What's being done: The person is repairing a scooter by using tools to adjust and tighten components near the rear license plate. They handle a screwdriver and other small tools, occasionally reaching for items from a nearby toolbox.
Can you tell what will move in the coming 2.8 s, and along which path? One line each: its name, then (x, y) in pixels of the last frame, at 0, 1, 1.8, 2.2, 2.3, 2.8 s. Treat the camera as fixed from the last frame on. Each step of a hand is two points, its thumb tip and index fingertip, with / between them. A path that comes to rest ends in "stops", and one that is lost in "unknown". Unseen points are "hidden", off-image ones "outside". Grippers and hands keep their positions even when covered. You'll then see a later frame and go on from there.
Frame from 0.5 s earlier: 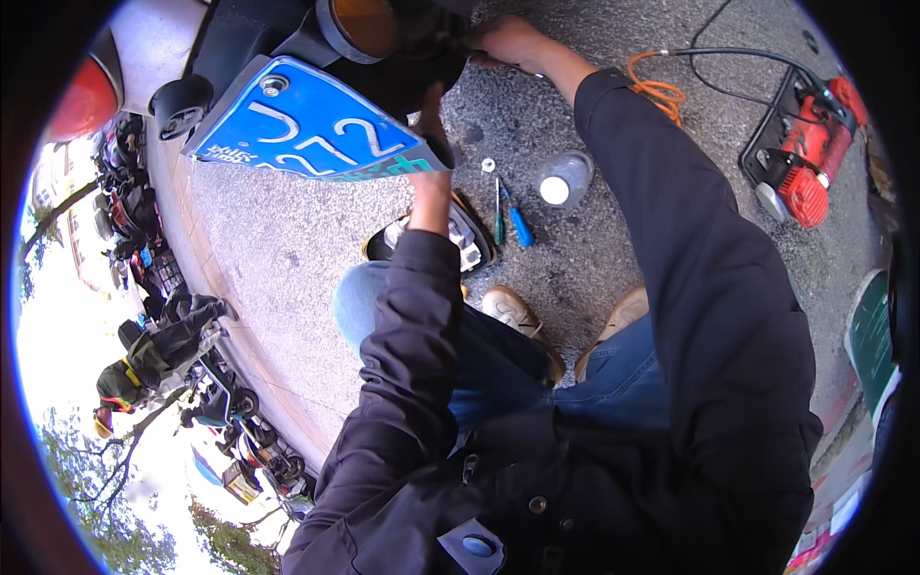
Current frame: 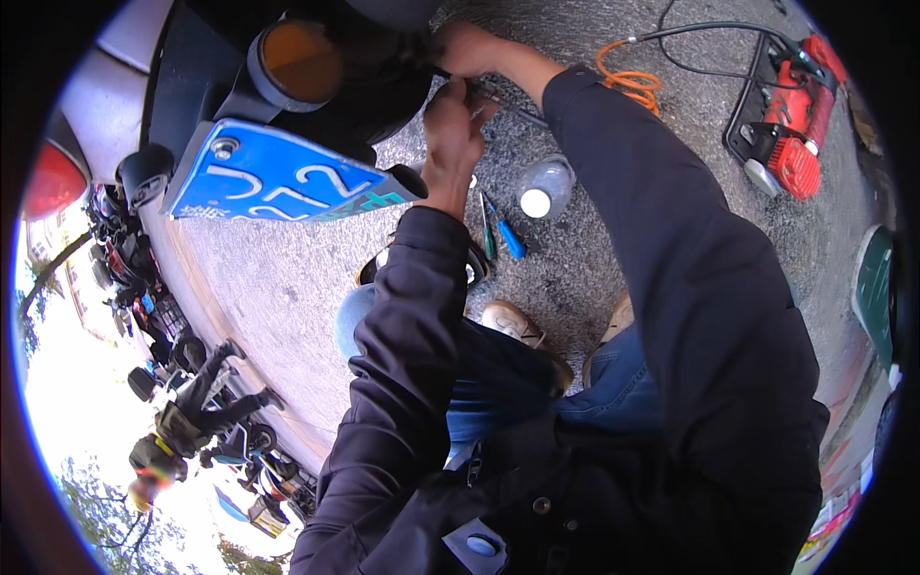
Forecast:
clear plastic bottle with white cap: (545, 188) (545, 188) (495, 175) (497, 164) (509, 143) (564, 144)
black air hose with nozzle: (515, 109) (594, 141) stops
left hand: (449, 77)/(468, 78) (400, 176)/(402, 154) (365, 178)/(367, 176) (381, 170)/(371, 153) (386, 159)/(377, 142) (395, 133)/(398, 121)
right hand: (427, 64)/(432, 60) (613, 144)/(585, 110) (488, 201)/(495, 162) (498, 192)/(504, 153) (512, 174)/(512, 132) (551, 175)/(572, 147)

